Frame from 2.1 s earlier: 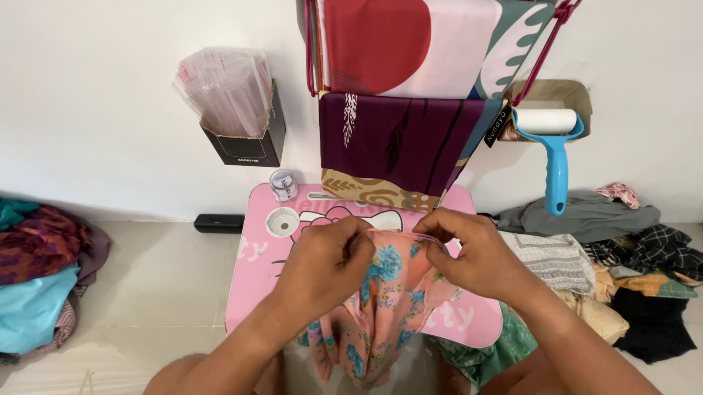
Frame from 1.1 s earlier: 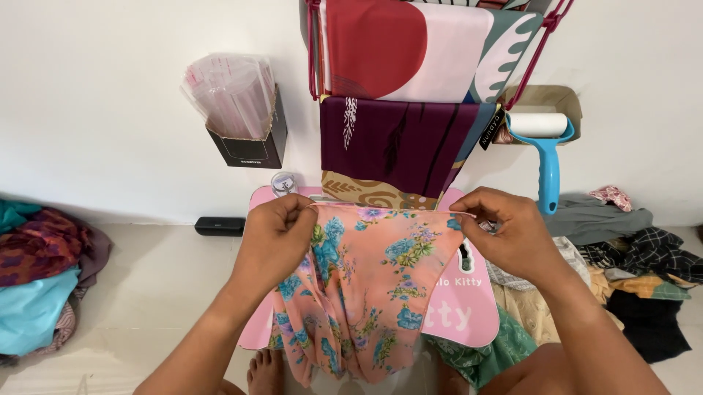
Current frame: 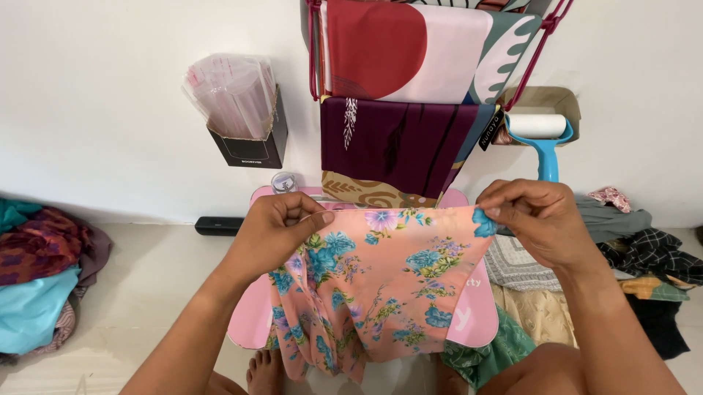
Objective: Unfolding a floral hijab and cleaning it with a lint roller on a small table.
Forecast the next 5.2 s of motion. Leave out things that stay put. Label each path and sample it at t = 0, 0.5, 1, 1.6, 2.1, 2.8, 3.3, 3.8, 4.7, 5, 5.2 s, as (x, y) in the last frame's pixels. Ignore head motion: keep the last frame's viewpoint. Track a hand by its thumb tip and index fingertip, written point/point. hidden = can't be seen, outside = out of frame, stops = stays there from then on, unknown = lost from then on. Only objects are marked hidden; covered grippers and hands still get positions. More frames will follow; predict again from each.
peach floral hijab: (371, 283) (366, 284) (363, 308) (358, 306) (382, 320) (387, 320) (374, 322) stops
left hand: (327, 218)/(326, 226) (316, 209)/(323, 213) (310, 212)/(317, 192) (332, 220)/(334, 198) (389, 253)/(368, 215) (389, 252)/(391, 213) (400, 267)/(399, 249) (398, 269)/(394, 261) (399, 266)/(397, 257) (396, 268)/(397, 262) (399, 271)/(401, 261)
right hand: (492, 216)/(487, 206) (485, 239)/(479, 233) (434, 237)/(429, 225) (416, 241)/(408, 232) (394, 244)/(387, 250) (396, 264)/(398, 260) (408, 265)/(402, 263) (412, 270)/(408, 267) (409, 263)/(404, 255) (419, 255)/(409, 248) (412, 261)/(403, 247)

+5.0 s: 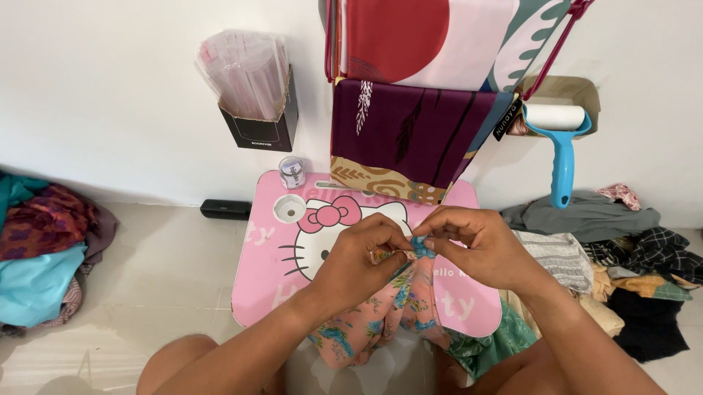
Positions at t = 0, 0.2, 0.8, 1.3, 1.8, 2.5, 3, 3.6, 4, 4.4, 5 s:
left hand: (407, 256)/(409, 251) (410, 259)/(413, 250) (409, 260)/(411, 255) (407, 260)/(413, 255) (403, 247)/(411, 242) (404, 246)/(409, 236) (405, 249)/(410, 239) (403, 252)/(410, 248) (402, 251)/(401, 247) (399, 247)/(395, 246) (410, 258)/(412, 244)
right hand: (430, 244)/(420, 237) (423, 250)/(415, 235) (427, 253)/(425, 243) (428, 255)/(431, 240) (424, 253)/(426, 235) (420, 249)/(424, 233) (420, 243)/(423, 238) (417, 242)/(415, 240) (410, 246)/(411, 243) (411, 257)/(408, 245) (426, 242)/(423, 228)

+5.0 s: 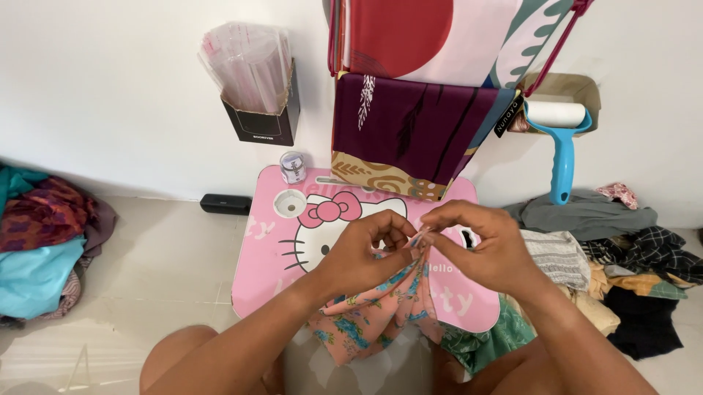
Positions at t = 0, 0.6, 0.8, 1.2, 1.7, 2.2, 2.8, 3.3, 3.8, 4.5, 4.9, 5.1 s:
peach floral hijab: (379, 305) (402, 282) (416, 275) (411, 272) (391, 273) (379, 270) (387, 267) (401, 268) (397, 266) (380, 287) (395, 308) (405, 321)
left hand: (412, 254)/(414, 240) (365, 249)/(368, 247) (335, 246)/(340, 237) (285, 236)/(283, 230) (251, 226)/(244, 231) (237, 220)/(235, 211) (241, 232)/(251, 230) (287, 242)/(274, 243) (255, 216)/(250, 226) (146, 230)/(169, 229) (134, 283)/(153, 286) (140, 318)/(115, 337)
right hand: (428, 237)/(425, 224) (511, 219)/(523, 199) (569, 200)/(583, 181) (616, 183)/(629, 170) (572, 188)/(580, 180) (572, 183)/(579, 171) (588, 164)/(600, 155) (576, 169)/(590, 157) (591, 175)/(600, 161) (638, 209)/(645, 187) (695, 215)/(697, 196) outside

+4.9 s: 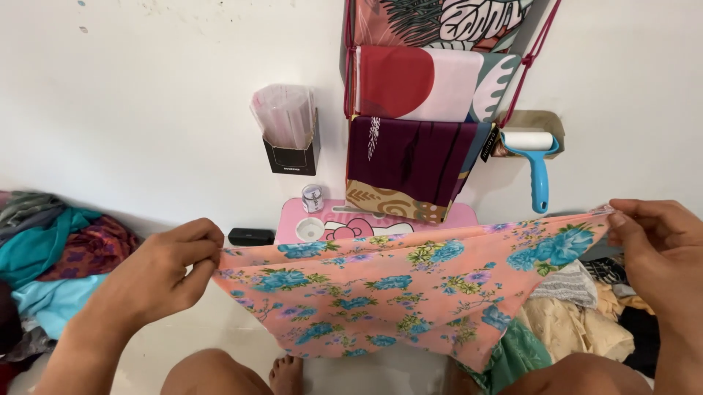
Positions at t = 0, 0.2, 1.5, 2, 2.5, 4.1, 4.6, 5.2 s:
peach floral hijab: (390, 291) (397, 296) (379, 287) (387, 285) (381, 281) (370, 299) (373, 325) (362, 282)
left hand: (205, 264)/(215, 270) (212, 280)/(196, 292) (198, 254)/(189, 255) (217, 255)/(214, 245) (226, 252)/(219, 238) (90, 253)/(89, 230) (267, 256)/(266, 255) (284, 231)/(285, 227)
right hand: (621, 219)/(619, 205) (631, 220)/(631, 208) (623, 197)/(623, 187) (603, 221)/(603, 214) (587, 229)/(586, 221) (661, 248)/(662, 244) (488, 250)/(486, 250) (454, 237)/(453, 235)

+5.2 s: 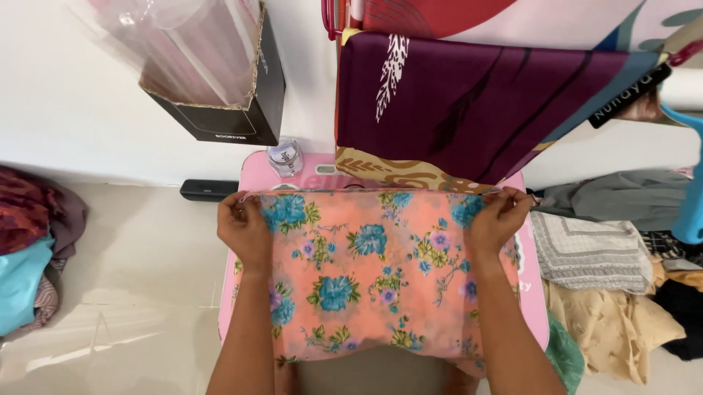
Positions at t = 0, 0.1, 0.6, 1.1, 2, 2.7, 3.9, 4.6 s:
peach floral hijab: (371, 272) (372, 272) (379, 313) (380, 295) (385, 297) (392, 304) (392, 305) (384, 264)
left hand: (245, 200)/(245, 194) (248, 196)/(245, 190) (226, 255)/(219, 253) (240, 252)/(235, 249) (242, 281)/(236, 268) (242, 303)/(235, 284) (270, 273)/(258, 258) (309, 212)/(279, 184)
right hand: (506, 193)/(505, 191) (507, 190)/(508, 188) (541, 241)/(546, 240) (517, 244)/(520, 242) (531, 262)/(540, 257) (548, 277)/(562, 267) (522, 264)/(528, 253) (448, 206)/(466, 179)

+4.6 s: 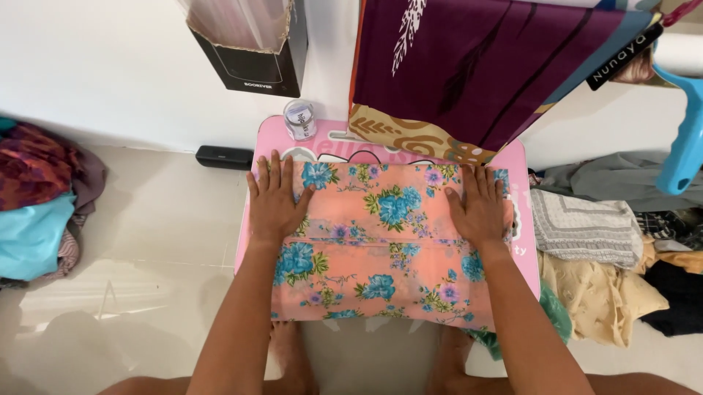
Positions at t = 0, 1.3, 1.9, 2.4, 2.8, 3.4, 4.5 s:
blue lint roller: (687, 104) (687, 104) outside (453, 170) (447, 187) (415, 182) (483, 167)
left hand: (315, 187)/(288, 159) (358, 287)/(356, 236) (352, 278)/(347, 231) (383, 276)/(380, 234) (368, 280)/(365, 242) (388, 268)/(390, 253) (277, 227)/(267, 226)
right hand: (447, 190)/(465, 168) outside outside (492, 181)/(481, 162) (471, 186)/(460, 173) (441, 186)/(426, 172) (510, 186)/(505, 166)

